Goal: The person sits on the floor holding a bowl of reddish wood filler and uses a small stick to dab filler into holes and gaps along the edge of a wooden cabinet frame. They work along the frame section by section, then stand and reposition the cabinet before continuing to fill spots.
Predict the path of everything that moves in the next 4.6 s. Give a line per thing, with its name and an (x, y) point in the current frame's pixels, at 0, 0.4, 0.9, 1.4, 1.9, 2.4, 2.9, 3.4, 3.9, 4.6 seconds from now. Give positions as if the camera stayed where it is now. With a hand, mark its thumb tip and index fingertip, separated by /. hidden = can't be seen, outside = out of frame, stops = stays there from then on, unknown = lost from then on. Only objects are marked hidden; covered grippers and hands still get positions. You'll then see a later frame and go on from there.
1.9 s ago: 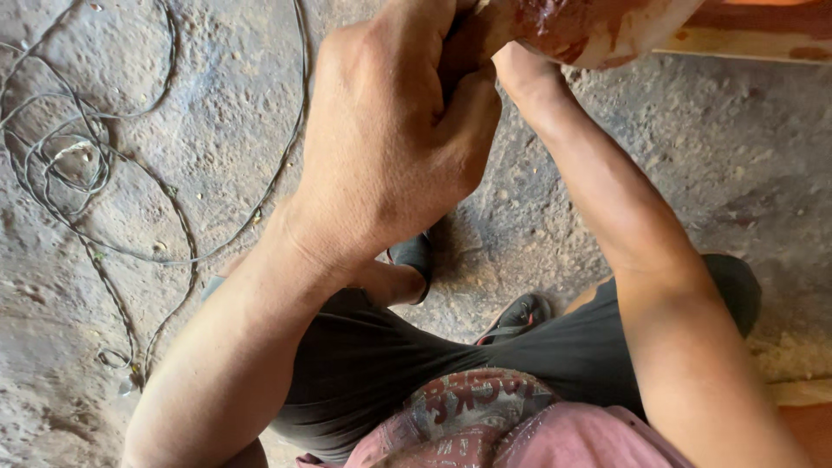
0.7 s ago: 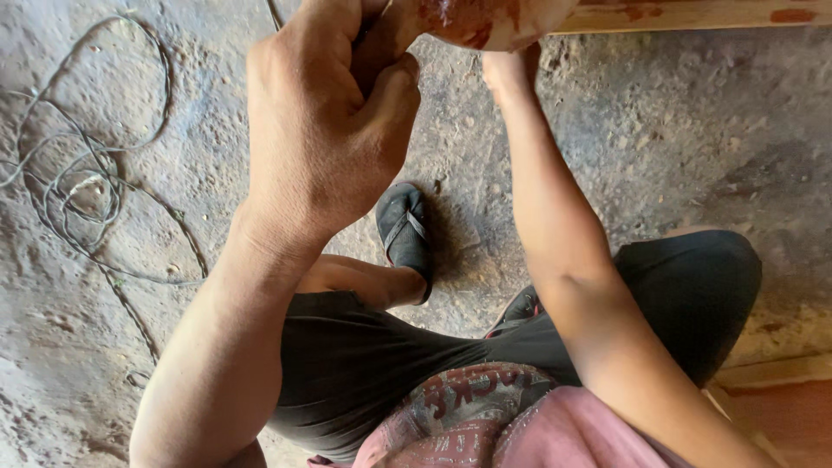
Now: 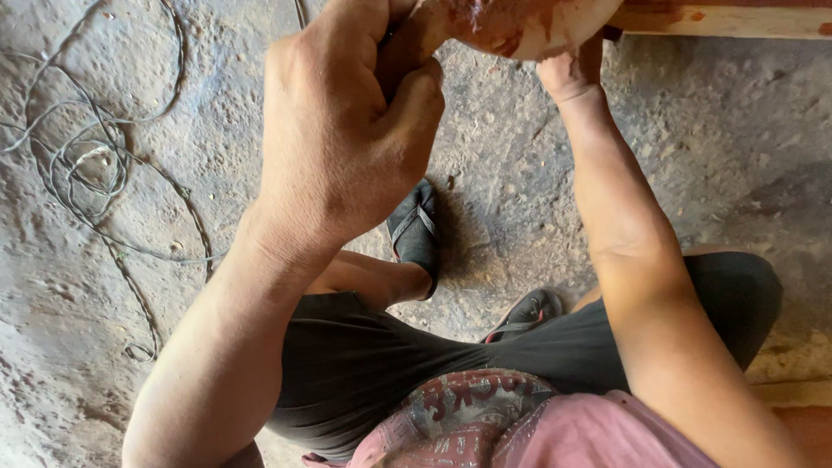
handled bowl of reddish filler: (517, 21) (512, 21) outside outside outside outside outside outside outside outside
small dark-handled filler stick: hidden hidden (556, 27) (607, 17) (593, 45) (582, 9) (491, 31) (495, 14) (492, 16) (500, 29)
left hand: (410, 66)/(417, 30) (411, 64)/(416, 25) (423, 16)/(411, 2) (452, 21)/(437, 14) (478, 37)/(462, 25) outside (418, 68)/(402, 50) (425, 46)/(412, 43) (414, 18)/(407, 10) outside

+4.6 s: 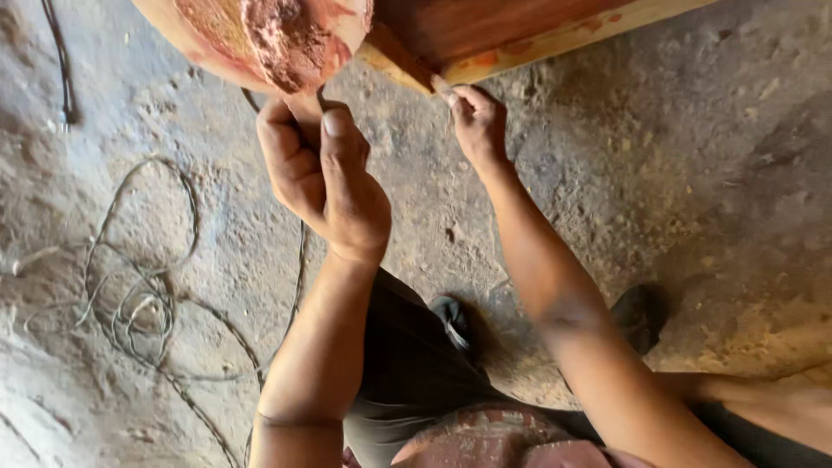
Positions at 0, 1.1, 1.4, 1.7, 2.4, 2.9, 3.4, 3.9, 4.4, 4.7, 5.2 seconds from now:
handled bowl of reddish filler: (266, 29) (279, 63) (271, 69) (282, 76) (302, 87) (285, 91) (288, 97) (302, 84) (307, 78) (298, 91) (299, 87)
small dark-handled filler stick: (443, 88) (428, 68) (441, 79) (435, 76) (462, 45) (479, 54) (475, 48) (429, 63) (428, 63) (435, 51) (427, 53)
left hand: (332, 112)/(321, 102) (319, 144)/(311, 139) (306, 141)/(300, 142) (310, 138)/(310, 144) (323, 129)/(320, 122) (304, 135)/(306, 137) (307, 145)/(306, 137) (320, 137)/(319, 135) (322, 135)/(320, 126) (315, 141)/(315, 133) (315, 140)/(313, 133)
right hand: (434, 78)/(439, 71) (434, 62)/(433, 65) (440, 68)/(443, 75) (440, 65)/(442, 71) (473, 51)/(450, 36) (476, 55)/(449, 39) (478, 53)/(450, 30) (424, 52)/(412, 34) (428, 63)/(421, 43) (446, 54)/(433, 37) (438, 59)/(426, 40)

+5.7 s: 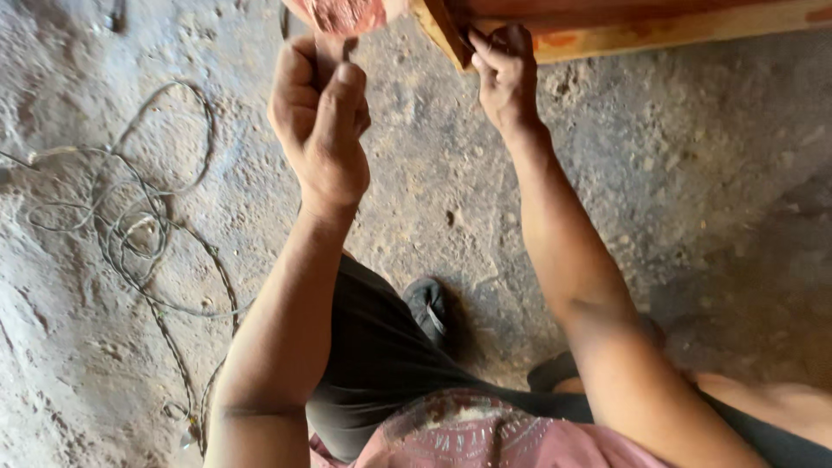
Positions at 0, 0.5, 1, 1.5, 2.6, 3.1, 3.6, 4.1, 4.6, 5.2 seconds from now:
handled bowl of reddish filler: (342, 13) outside outside (332, 21) (313, 17) (302, 25) (290, 12) (303, 15) (311, 13) (303, 12)
small dark-handled filler stick: (468, 38) (474, 59) (461, 55) (452, 41) (479, 23) (472, 23) (465, 23) (458, 23) (460, 25) (473, 47)
left hand: (343, 65)/(345, 66) (334, 66)/(332, 55) (331, 69)/(328, 57) (336, 67)/(337, 67) (322, 63)/(324, 58) (311, 63)/(316, 61) (297, 66)/(299, 54) (307, 67)/(308, 63) (318, 62)/(319, 56) (310, 65)/(312, 60)
right hand: (471, 37)/(460, 5) (468, 51)/(467, 24) (463, 60)/(466, 20) (468, 52)/(472, 14) (489, 19)/(488, 14) unknown

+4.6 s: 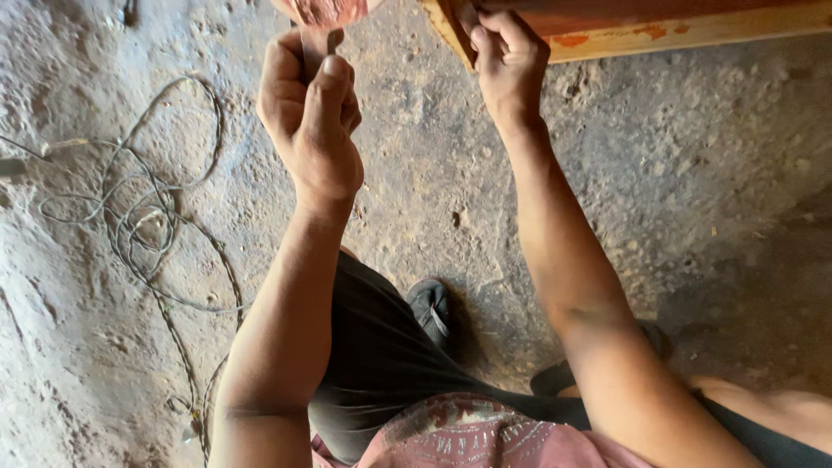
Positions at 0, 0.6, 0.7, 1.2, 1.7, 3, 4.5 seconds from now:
handled bowl of reddish filler: (324, 10) (316, 9) (310, 18) (320, 2) outside (303, 14) (305, 39)
small dark-handled filler stick: (472, 25) (485, 47) (469, 32) (473, 45) (490, 45) outside (526, 40)
left hand: (330, 60)/(330, 53) (322, 63)/(324, 58) (323, 64)/(322, 55) (328, 59)/(327, 53) (332, 62)/(331, 52) (307, 72)/(307, 64) (304, 94)/(309, 84)
right hand: (482, 25)/(480, 22) (483, 40)/(485, 30) (478, 37)/(484, 28) (471, 46)/(474, 45) (484, 32)/(486, 25) (544, 2)/outside (507, 5)/(504, 17)

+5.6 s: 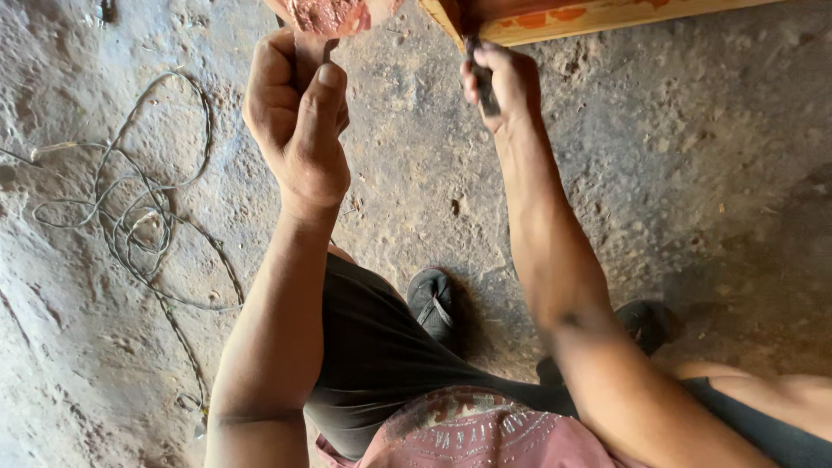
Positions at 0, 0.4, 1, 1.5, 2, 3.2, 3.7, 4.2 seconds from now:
handled bowl of reddish filler: (330, 13) (344, 13) (320, 21) (314, 21) outside outside (279, 5) (294, 10)
small dark-handled filler stick: (480, 72) (504, 48) (530, 10) (532, 20) outside (540, 58) (483, 50) (515, 49)
left hand: (326, 69)/(326, 59) (334, 72)/(332, 57) (312, 78)/(315, 67) (308, 76)/(309, 68) (337, 53)/(321, 21) (274, 70)/(252, 46) (299, 85)/(277, 55) (301, 71)/(285, 46)
right hand: (481, 49)/(471, 36) (495, 19)/(486, 23) (528, 13)/outside (530, 21)/outside outside (544, 58)/(540, 61) (478, 28)/(473, 36) (505, 25)/(505, 24)

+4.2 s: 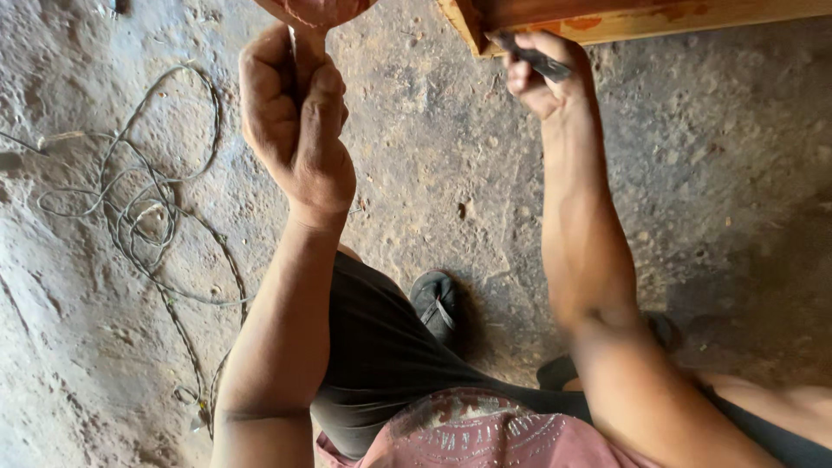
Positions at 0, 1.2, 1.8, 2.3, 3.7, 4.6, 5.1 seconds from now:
handled bowl of reddish filler: (316, 9) (322, 8) (318, 20) (296, 24) (255, 18) (307, 24) (304, 12)
small dark-handled filler stick: (528, 55) (527, 71) (543, 41) (543, 43) (486, 48) (496, 64) (535, 47)
left hand: (320, 70)/(305, 44) (323, 69)/(314, 45) (321, 73)/(308, 48) (301, 75)/(287, 51) (282, 95)/(269, 73) (305, 86)/(296, 60) (307, 75)/(297, 50)
right hand: (520, 30)/(519, 30) (514, 35)/(500, 36) (547, 42)/(527, 26) (535, 39)/(512, 8) (490, 48)/(491, 39) (490, 33)/(487, 33) (542, 58)/(535, 46)

